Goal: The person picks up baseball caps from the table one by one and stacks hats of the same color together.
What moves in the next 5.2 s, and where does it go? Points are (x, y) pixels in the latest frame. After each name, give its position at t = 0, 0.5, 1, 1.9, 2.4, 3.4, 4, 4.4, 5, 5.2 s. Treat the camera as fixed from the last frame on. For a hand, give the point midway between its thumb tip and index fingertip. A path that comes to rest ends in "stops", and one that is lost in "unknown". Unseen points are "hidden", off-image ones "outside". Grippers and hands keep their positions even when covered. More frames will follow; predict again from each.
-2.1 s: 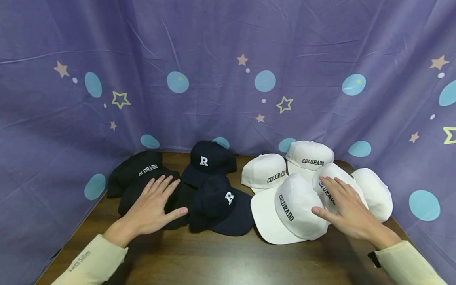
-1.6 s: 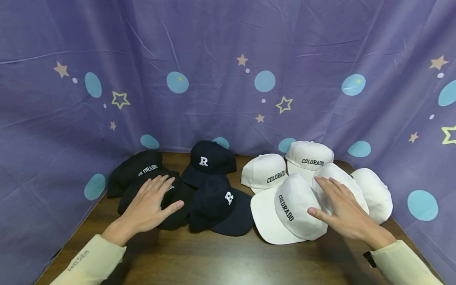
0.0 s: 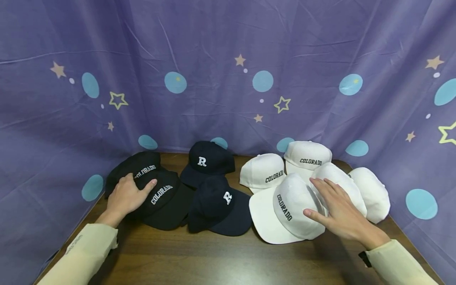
black Colorado cap: (155, 198) (156, 199) (155, 197) (149, 202) (146, 211) (156, 229) (162, 236) (166, 246) (184, 252) (187, 250)
left hand: (137, 177) (137, 179) (148, 177) (137, 174) (136, 182) (149, 205) (154, 215) (157, 228) (180, 235) (182, 232)

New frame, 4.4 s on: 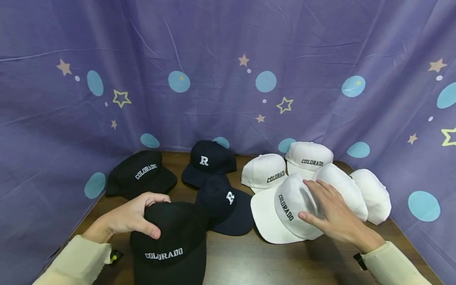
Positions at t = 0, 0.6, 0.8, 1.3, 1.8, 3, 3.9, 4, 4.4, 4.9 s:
black Colorado cap: (170, 244) (186, 248) (189, 249) (189, 245) (189, 242) (187, 255) stops
navy R cap: (222, 205) (222, 205) (222, 205) (222, 205) (222, 205) (222, 205) (222, 205) (222, 205) (223, 204) (220, 196)
left hand: (160, 225) (183, 233) (185, 230) (187, 221) (185, 219) (188, 196) (202, 192) (202, 193) (205, 189) (207, 170)

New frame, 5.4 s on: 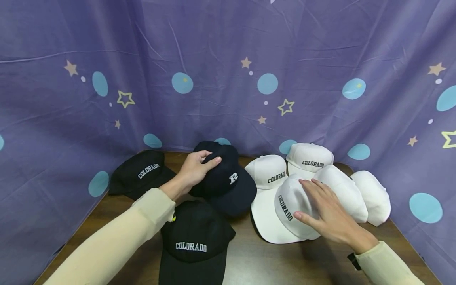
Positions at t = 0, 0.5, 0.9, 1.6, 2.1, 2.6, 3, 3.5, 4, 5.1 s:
navy R cap: (224, 181) (235, 178) (241, 191) (254, 222) (258, 241) (265, 249) (270, 250) stops
left hand: (215, 158) (226, 154) (236, 164) (254, 192) (262, 212) (269, 224) (268, 224) (266, 225) (266, 217) (257, 198)

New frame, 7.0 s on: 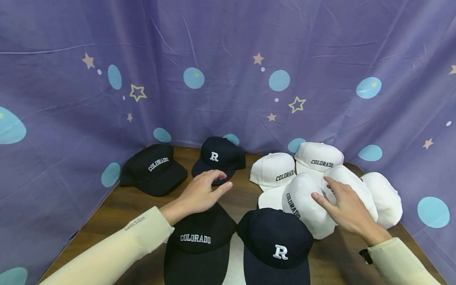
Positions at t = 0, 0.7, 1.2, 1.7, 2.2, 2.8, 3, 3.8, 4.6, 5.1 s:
white Colorado cap: (303, 203) (303, 203) (303, 203) (303, 203) (305, 201) (314, 188) (318, 185) (341, 193) (358, 223) (361, 239)
left hand: (224, 181) (214, 178) (208, 178) (206, 179) (206, 180) (205, 179) (205, 179) (200, 180) (201, 183) (202, 185)
right hand: (314, 185) (315, 190) (312, 196) (311, 196) (312, 186) (325, 173) (331, 170) (355, 173) (369, 194) (370, 210)

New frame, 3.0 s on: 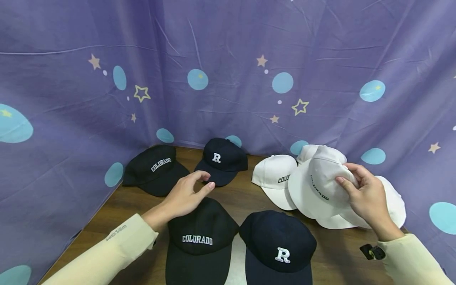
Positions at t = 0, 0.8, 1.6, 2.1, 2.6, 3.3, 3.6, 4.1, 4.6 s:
white Colorado cap: (321, 187) (344, 195) (362, 227) (364, 242) (358, 253) (355, 256) stops
right hand: (333, 173) (359, 176) (373, 197) (373, 213) (365, 226) (358, 230) (358, 229) (359, 220) (355, 210)

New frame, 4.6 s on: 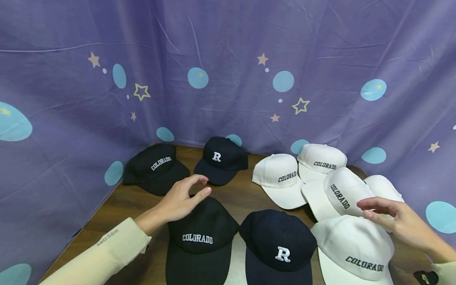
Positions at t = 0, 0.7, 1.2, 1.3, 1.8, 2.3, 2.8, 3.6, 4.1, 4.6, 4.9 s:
black Colorado cap: (156, 169) (156, 169) (156, 169) (156, 169) (156, 169) (156, 169) (156, 169) (156, 169) (164, 168) (168, 172) (168, 173)
left hand: (205, 185) (204, 184) (199, 181) (198, 180) (187, 172) (176, 166) (168, 162) (160, 155) (153, 152) (147, 157) (146, 159)
right hand: (356, 209) (340, 200) (331, 198) (330, 199) (325, 201) (321, 202) (320, 205) (317, 209) stops

